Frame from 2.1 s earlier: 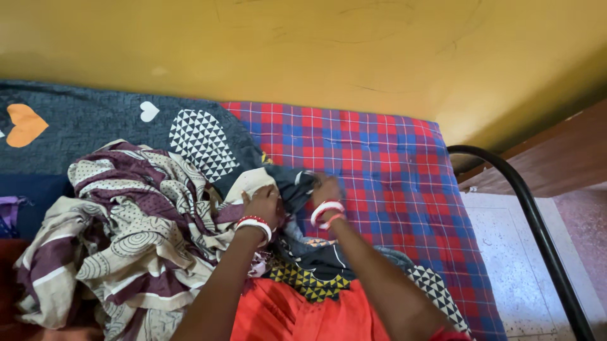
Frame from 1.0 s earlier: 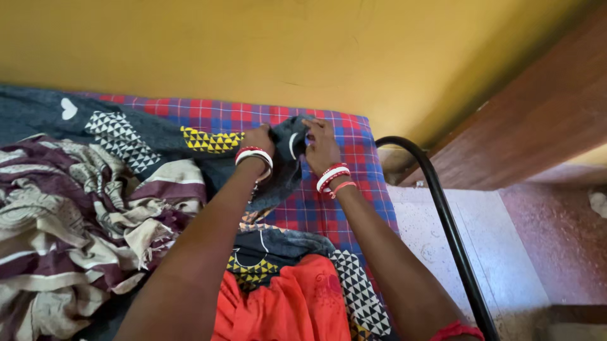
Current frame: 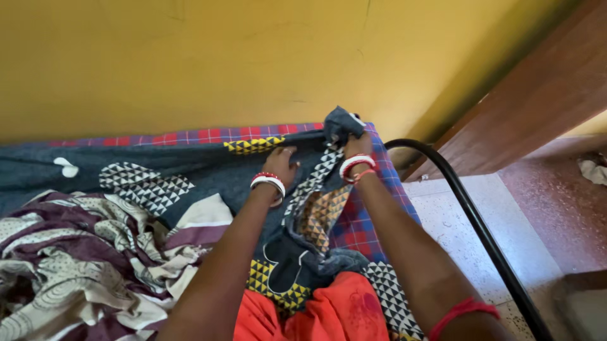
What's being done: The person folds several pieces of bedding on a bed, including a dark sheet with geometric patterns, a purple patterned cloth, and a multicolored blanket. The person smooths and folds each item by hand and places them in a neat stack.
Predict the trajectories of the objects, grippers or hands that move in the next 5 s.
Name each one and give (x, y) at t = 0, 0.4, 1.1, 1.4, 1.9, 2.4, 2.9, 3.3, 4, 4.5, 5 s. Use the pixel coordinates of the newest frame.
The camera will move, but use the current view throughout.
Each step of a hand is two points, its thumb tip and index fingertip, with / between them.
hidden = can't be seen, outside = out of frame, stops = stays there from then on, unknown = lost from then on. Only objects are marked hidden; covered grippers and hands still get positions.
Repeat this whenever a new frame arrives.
dark sheet with geometric heart patterns: (228, 185) (219, 175) (228, 172) (222, 169) (220, 174) (218, 160) (223, 167) (221, 166) (209, 171) (223, 169) (231, 169)
left hand: (297, 162)/(294, 147) (263, 175)/(260, 161) (209, 141)/(210, 133) (193, 140)/(196, 128) (195, 140)/(197, 141) (197, 122)/(194, 116) (200, 132)/(203, 130) (196, 114)/(199, 111) (245, 146)/(236, 133) (289, 199)/(276, 192) (285, 206)/(280, 205)
right hand: (351, 132)/(350, 131) (350, 123)/(355, 122) (293, 135)/(292, 125) (288, 133)/(287, 118) (291, 136)/(292, 132) (297, 111)/(298, 104) (293, 123)/(295, 118) (296, 116)/(297, 117) (297, 129)/(299, 116) (308, 182)/(307, 171) (297, 220)/(308, 195)

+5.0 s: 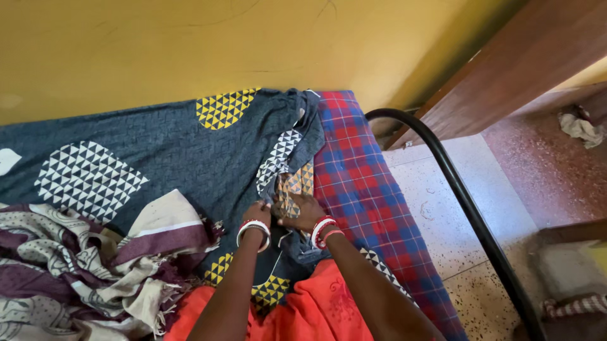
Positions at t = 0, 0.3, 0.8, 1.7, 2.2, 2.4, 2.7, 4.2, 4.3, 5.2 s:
dark sheet with geometric heart patterns: (204, 170) (209, 176) (228, 179) (226, 162) (226, 164) (226, 163) (230, 154) (236, 160) (235, 160) (234, 165)
left hand: (268, 204)/(263, 203) (293, 201)/(288, 197) (290, 206)/(283, 199) (267, 150)/(259, 132) stops
right hand: (284, 223)/(293, 193) (306, 210)/(310, 206) (397, 175)/(399, 172) (300, 144)/(300, 131) (301, 141)/(304, 128) (305, 142)/(308, 131) (329, 125)/(331, 122) (315, 105)/(314, 94) (312, 106)/(312, 96) (311, 106)/(320, 101)

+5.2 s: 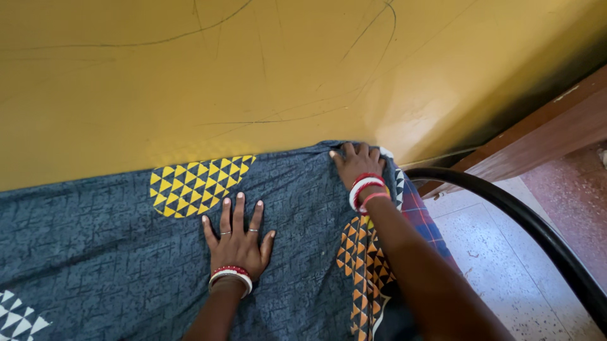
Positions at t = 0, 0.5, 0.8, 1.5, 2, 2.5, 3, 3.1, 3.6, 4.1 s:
dark sheet with geometric heart patterns: (218, 251) (220, 249) (219, 252) (223, 241) (228, 233) (221, 238) (223, 240) (222, 244) stops
left hand: (271, 233)/(259, 204) (271, 231)/(258, 202) (273, 230)/(259, 201) (289, 171)/(288, 152) (309, 174)/(292, 163) (307, 173)/(291, 178) (293, 167)/(281, 168) (292, 165)/(281, 164) (307, 228)/(291, 200) (303, 256)/(291, 230)
right hand: (334, 156)/(346, 148) (328, 159)/(330, 145) (327, 160)/(328, 145) (324, 164)/(329, 143) (338, 158)/(343, 137) (340, 144)/(344, 129) (358, 135)/(355, 118) (356, 156)/(341, 130) (360, 175)/(367, 154) (379, 190)/(392, 192)

